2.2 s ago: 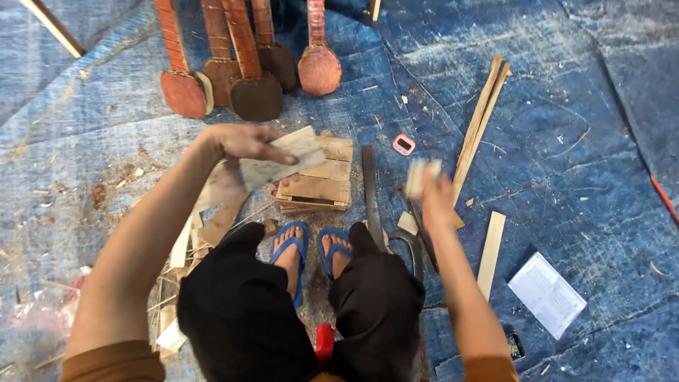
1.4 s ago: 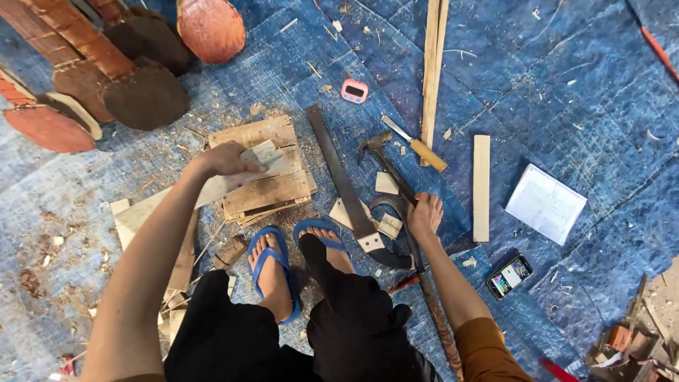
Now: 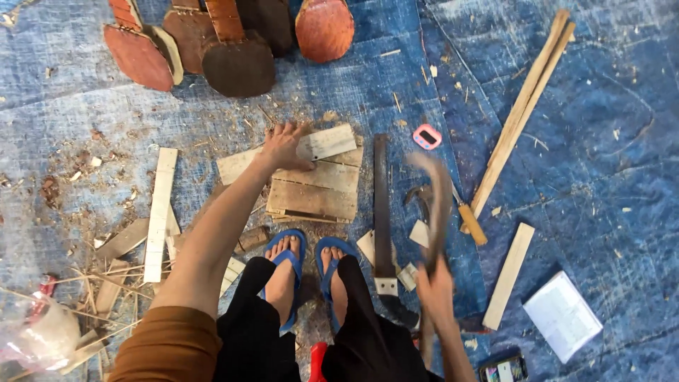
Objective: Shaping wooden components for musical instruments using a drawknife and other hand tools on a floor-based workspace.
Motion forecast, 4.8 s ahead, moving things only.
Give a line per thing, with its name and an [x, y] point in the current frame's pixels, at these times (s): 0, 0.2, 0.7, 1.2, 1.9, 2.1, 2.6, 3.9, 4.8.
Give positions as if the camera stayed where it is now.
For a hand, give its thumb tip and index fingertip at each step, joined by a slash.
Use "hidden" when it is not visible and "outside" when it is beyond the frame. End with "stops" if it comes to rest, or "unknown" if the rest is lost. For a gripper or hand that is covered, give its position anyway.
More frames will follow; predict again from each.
wide pale wooden plank: [286, 155] [281, 156] [287, 152] [287, 160] [287, 162] [290, 164] [286, 164] [283, 168] [277, 168]
curved billhook knife: [433, 255] [406, 202] [396, 206] [373, 203] [375, 202] [376, 201] [374, 200] [373, 202] [365, 196]
left hand: [311, 168]/[310, 123] [304, 170]/[298, 129] [311, 162]/[312, 129] [311, 159]/[310, 137] [321, 161]/[315, 132] [323, 163]/[320, 132] [323, 165]/[323, 136] [317, 159]/[321, 146] [309, 154]/[316, 145]
right hand: [420, 270]/[426, 250] [391, 218]/[387, 230] [388, 220]/[400, 197] [366, 213]/[374, 207] [365, 212]/[375, 203] [368, 209]/[378, 201] [368, 207]/[377, 199] [367, 212]/[374, 202] [360, 203]/[363, 199]

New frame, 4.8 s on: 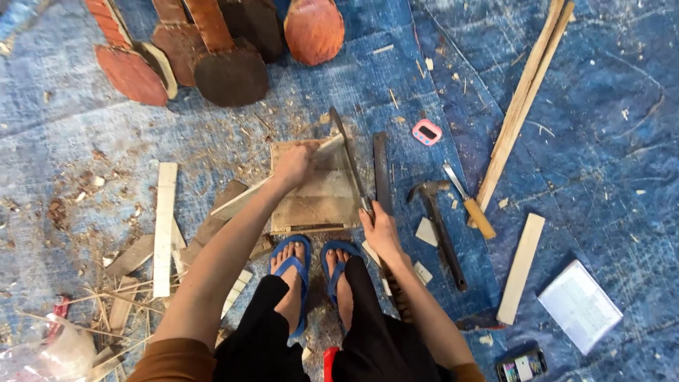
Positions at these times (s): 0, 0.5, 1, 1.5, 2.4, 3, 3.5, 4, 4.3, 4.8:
wide pale wooden plank: [278, 178] [279, 179] [277, 176] [282, 177] [292, 189] [294, 196] [293, 202] [293, 147] [301, 144] [306, 164]
curved billhook knife: [367, 204] [368, 204] [361, 206] [363, 210] [363, 210] [358, 214] [364, 213] [401, 283] [415, 301] [426, 329]
left hand: [310, 163]/[316, 154] [310, 162]/[315, 153] [312, 165]/[317, 158] [315, 160]/[319, 153] [318, 165]/[312, 147] [322, 163]/[311, 154] [315, 170]/[314, 161] [304, 141]/[306, 132] [293, 146]/[293, 133] [278, 171]/[284, 160]
right hand: [362, 211]/[366, 207] [363, 212]/[366, 209] [362, 215]/[363, 214] [368, 219]/[371, 214] [365, 221]/[377, 209] [365, 226]/[371, 210] [370, 223]/[377, 207] [401, 277]/[415, 261] [423, 325]/[434, 306] [409, 338]/[419, 329]

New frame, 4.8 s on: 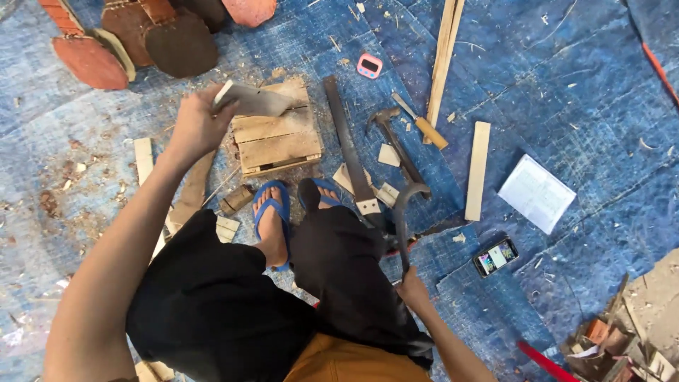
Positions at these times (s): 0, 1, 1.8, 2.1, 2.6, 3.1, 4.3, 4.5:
wide pale wooden plank: [255, 101] [267, 102] [217, 81] [208, 88] [257, 67] [340, 36] [276, 10] [274, 52]
curved billhook knife: [404, 255] [390, 221] [390, 221] [390, 221] [390, 221] [390, 221] hidden hidden
narrow pale slat with pencil marks: [145, 175] [145, 175] [145, 175] [145, 175] [124, 177] [95, 208] [131, 268] [131, 268]
pale plank with crosswise ridges: [225, 229] [225, 229] [225, 229] [225, 229] [225, 229] [225, 229] [257, 29] [262, 68]
left hand: [230, 109]/[234, 100] [244, 114]/[245, 108] [209, 86]/[201, 66] [184, 99]/[172, 88] [152, 203]/[126, 203] [123, 256]/[88, 250] [246, 112]/[238, 86] [266, 113]/[261, 81]
right hand: [400, 286]/[409, 276] [444, 184]/[449, 182] [435, 142]/[451, 126] [235, 141]/[235, 80] [243, 97]/[248, 56] [317, 66]/[324, 23] [247, 62]/[261, 1] [250, 90]/[276, 42]

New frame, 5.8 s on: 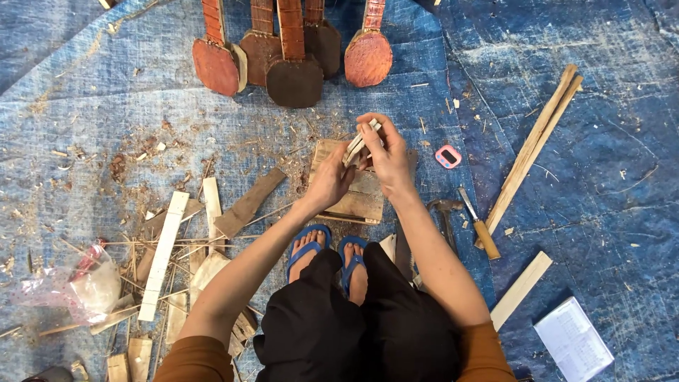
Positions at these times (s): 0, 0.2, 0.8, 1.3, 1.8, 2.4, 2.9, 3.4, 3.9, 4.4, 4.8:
wide pale wooden plank: [363, 143] [363, 142] [360, 142] [341, 142] [206, 187] [180, 202] [211, 188] [209, 197] stops
narrow pale slat with pencil marks: [163, 256] [163, 256] [163, 256] [163, 256] [163, 256] [163, 256] [163, 256] [163, 256] [142, 235] [142, 239] [158, 233]
pale plank with crosswise ridges: [355, 141] [356, 140] [357, 137] [344, 133] [242, 167] [201, 186] [225, 186] hidden hidden hidden hidden
left hand: [353, 170]/[356, 142] [355, 166]/[356, 146] [351, 166]/[349, 158] [345, 166]/[340, 163] [261, 180]/[262, 159] [254, 193]/[231, 192] [243, 202]/[210, 195] [161, 299]/[137, 291] [156, 298]/[124, 301] [206, 286]/[188, 288] [153, 302]/[155, 296]
right hand: [366, 126]/[362, 121] [366, 125]/[362, 120] [366, 125]/[365, 125] [352, 124]/[354, 113] [324, 205]/[319, 163] [303, 223]/[311, 178] [323, 203]/[323, 176] [330, 206]/[320, 193] [339, 199]/[328, 188] [342, 201]/[332, 191] [344, 200]/[335, 190]

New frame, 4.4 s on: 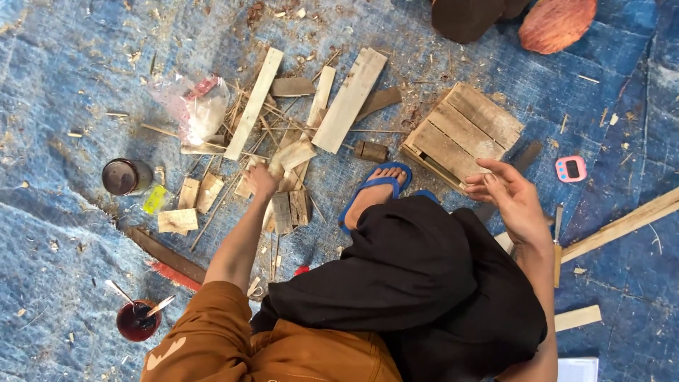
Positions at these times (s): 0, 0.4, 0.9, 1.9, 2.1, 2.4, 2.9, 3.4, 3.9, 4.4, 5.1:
narrow pale slat with pencil marks: [254, 104] [277, 106] [295, 109] stops
flat brown wooden block: hidden hidden [314, 172] [314, 172] [314, 172] [314, 172] [314, 170] [311, 171] [280, 184] [272, 175] [464, 171]
left hand: [282, 175]/[267, 168] [248, 164]/[252, 161] [237, 194]/[231, 177] [256, 150]/[263, 148] [279, 180]/[270, 179] [294, 209]/[278, 189] [318, 187]/[301, 166] [309, 181]/[307, 179] [275, 191]/[282, 176] [279, 185]/[273, 182] [393, 176]/[397, 154]
right hand: [489, 177]/[481, 161] [491, 177]/[484, 162] [485, 179]/[476, 166] [481, 177]/[473, 160] [482, 179]/[473, 162] [488, 179]/[479, 164] [484, 176]/[474, 162] [487, 179]/[478, 164] [484, 177]/[473, 163] [474, 176]/[467, 162] [479, 163]/[465, 156]

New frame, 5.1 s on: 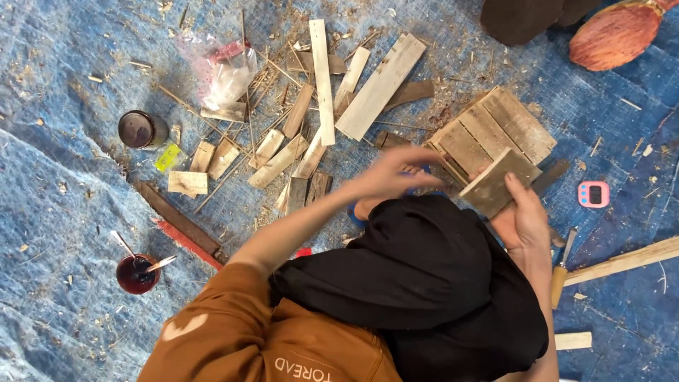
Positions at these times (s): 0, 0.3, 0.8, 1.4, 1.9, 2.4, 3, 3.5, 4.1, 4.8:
flat brown wooden block: [500, 183] [516, 184] [515, 203] [516, 179] [527, 168] [528, 157] [522, 162] [530, 168] [542, 152] [510, 149]
weathered grey wooden block: [224, 111] [224, 111] [237, 106] [380, 105] [513, 139] [519, 147] [508, 150] [518, 148] [538, 147] [505, 145]
clear plastic bag of white powder: [222, 72] [222, 72] [223, 75] [237, 78] stops
left hand: [426, 177]/[433, 154] [252, 146]/[244, 132] [232, 127]/[236, 107] [385, 93]/[386, 95] [505, 148]/[492, 138] [502, 152]/[496, 155] [492, 152]/[496, 148] [492, 148]/[505, 141] [524, 155]/[524, 147] [497, 154]/[483, 132]
right hand: [516, 177]/[502, 166] [530, 180]/[516, 166] [528, 196]/[517, 194] [506, 175]/[533, 180] [507, 171]/[525, 173] [507, 163]/[524, 158] [500, 171]/[514, 166] [522, 176]/[527, 172] [521, 159]/[528, 152] [504, 155]/[506, 157]

